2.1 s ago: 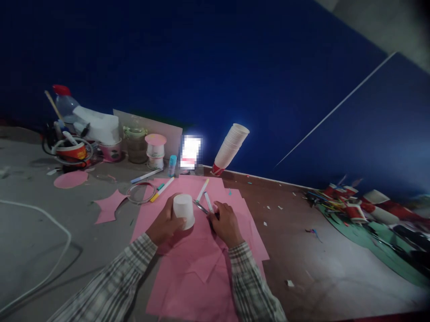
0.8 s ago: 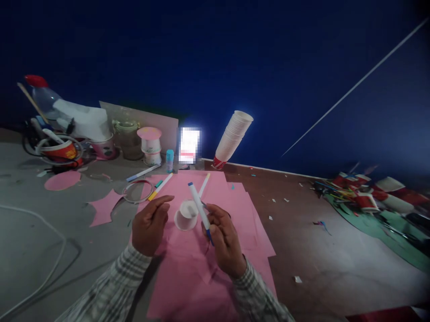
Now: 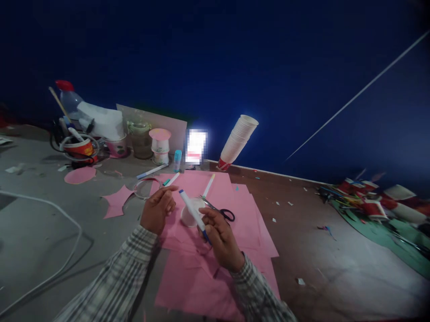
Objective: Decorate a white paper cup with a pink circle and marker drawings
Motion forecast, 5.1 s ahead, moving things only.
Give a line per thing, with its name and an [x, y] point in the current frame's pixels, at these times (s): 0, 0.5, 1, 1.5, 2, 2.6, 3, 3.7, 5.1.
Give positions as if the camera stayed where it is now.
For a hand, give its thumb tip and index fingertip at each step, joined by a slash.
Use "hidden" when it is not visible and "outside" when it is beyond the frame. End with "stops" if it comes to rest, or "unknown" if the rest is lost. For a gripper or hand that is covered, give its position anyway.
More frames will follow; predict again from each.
white marker with blue end: [191, 209] [193, 209] [190, 211] [180, 212] [183, 216] [145, 189] [179, 210] [213, 248] [234, 207]
blue marker cap: [205, 235] [206, 234] [204, 236] [195, 239] [193, 241] [191, 245] [231, 203] [220, 206] [220, 206]
left hand: [175, 189]/[177, 188] [173, 190]/[171, 183] [175, 193]/[175, 187] [186, 211]/[191, 220] [194, 229]/[200, 249] [143, 177]/[149, 197] [179, 211]/[182, 232] [206, 249]/[213, 274] [200, 219]/[199, 203]
right hand: [205, 223]/[198, 211] [207, 223]/[199, 211] [204, 224]/[196, 213] [195, 232]/[192, 237] [195, 242]/[192, 257] [192, 256]/[186, 263] [225, 200]/[223, 201] [216, 232]/[211, 241] [235, 206]/[231, 204]

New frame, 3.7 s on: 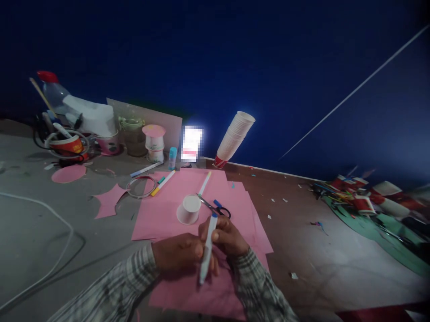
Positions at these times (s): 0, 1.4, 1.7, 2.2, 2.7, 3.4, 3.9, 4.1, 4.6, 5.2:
plain white paper cup: [189, 209] [191, 209] [193, 213] [193, 213] [193, 213] [193, 213] [184, 204] [183, 204] [177, 206] [177, 206]
white marker with blue end: [208, 248] [230, 205] [224, 210] [222, 220] [221, 220] [222, 224] [228, 219] [232, 215] [228, 188] [230, 199]
left hand: [202, 249]/[209, 273] [196, 218]/[195, 201] [197, 219]/[196, 199] [196, 219]/[196, 201] [196, 218]/[195, 202] [197, 220]/[197, 202] [180, 212]/[183, 192] [179, 214]/[183, 191] [157, 188]/[161, 183] [163, 146]/[144, 139]
right hand: [212, 232]/[206, 240] [231, 205]/[227, 202] [226, 213]/[217, 203] [214, 216]/[208, 212] [214, 216]/[207, 210] [211, 218]/[207, 214] [219, 211]/[211, 206] [224, 206]/[219, 202] [214, 180]/[217, 172] [220, 193]/[220, 187]

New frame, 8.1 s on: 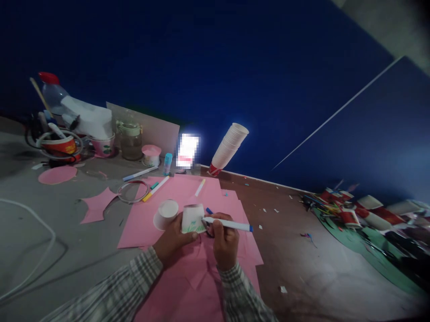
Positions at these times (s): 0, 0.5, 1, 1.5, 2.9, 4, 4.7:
right hand: [218, 218]/[209, 219] [214, 220]/[208, 218] [214, 219]/[209, 217] [212, 219]/[207, 218] [208, 221]/[204, 222] [218, 215]/[211, 217] [216, 216]/[210, 217]

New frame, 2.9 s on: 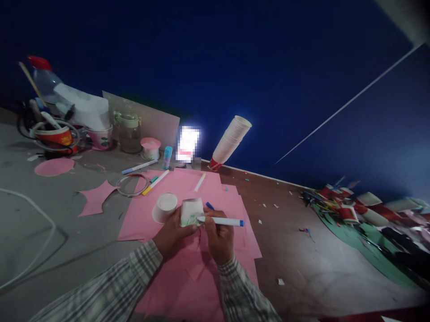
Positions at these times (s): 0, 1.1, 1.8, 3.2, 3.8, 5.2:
right hand: [208, 216]/[204, 217] [218, 210]/[211, 211] [216, 210]/[210, 211] [214, 212]/[208, 212] [217, 208]/[210, 211] [212, 216]/[206, 215]

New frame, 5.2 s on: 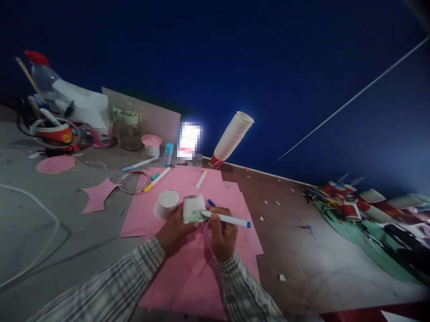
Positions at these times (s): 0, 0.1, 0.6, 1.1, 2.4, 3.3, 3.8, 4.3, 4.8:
white marker with blue end: [226, 218] [226, 218] [223, 219] [223, 218] [226, 215] [235, 215] [222, 221] [235, 217] [235, 216]
right hand: [213, 213]/[208, 212] [213, 212]/[208, 211] [210, 213]/[206, 212] [210, 213]/[206, 210] [216, 209]/[210, 210] [227, 208]/[218, 208] [210, 214]/[205, 214] [226, 210]/[219, 209] [226, 202]/[225, 196]

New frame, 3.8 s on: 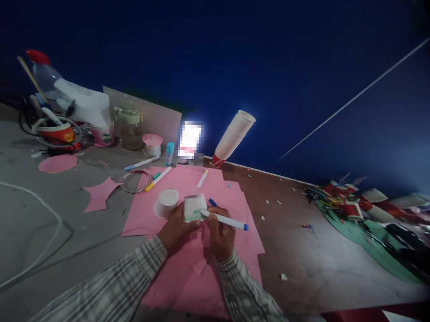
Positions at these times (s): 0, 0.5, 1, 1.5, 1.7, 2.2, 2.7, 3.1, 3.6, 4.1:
white marker with blue end: [224, 220] [238, 217] [238, 216] [222, 205] [219, 195] [210, 197] [208, 197] [194, 199] stops
paper cup with pink circle and green drawings: [195, 208] [196, 207] [197, 210] [196, 209] [204, 220] [208, 228] [209, 231] [209, 227] stops
left hand: [205, 220]/[199, 207] [204, 220]/[198, 205] [205, 223]/[200, 206] [203, 223]/[200, 209] [204, 239]/[210, 214] [202, 253]/[216, 223] [202, 259]/[214, 225] [208, 255]/[211, 219] [211, 257]/[209, 224] [212, 254]/[210, 217]
right hand: [212, 213]/[206, 213] [228, 209]/[220, 208] [228, 201]/[227, 195] [218, 205]/[218, 190] [212, 210]/[208, 193] [203, 213]/[198, 199] [200, 217]/[196, 197] [220, 204]/[223, 183] [217, 189]/[213, 184] [220, 187]/[217, 185]

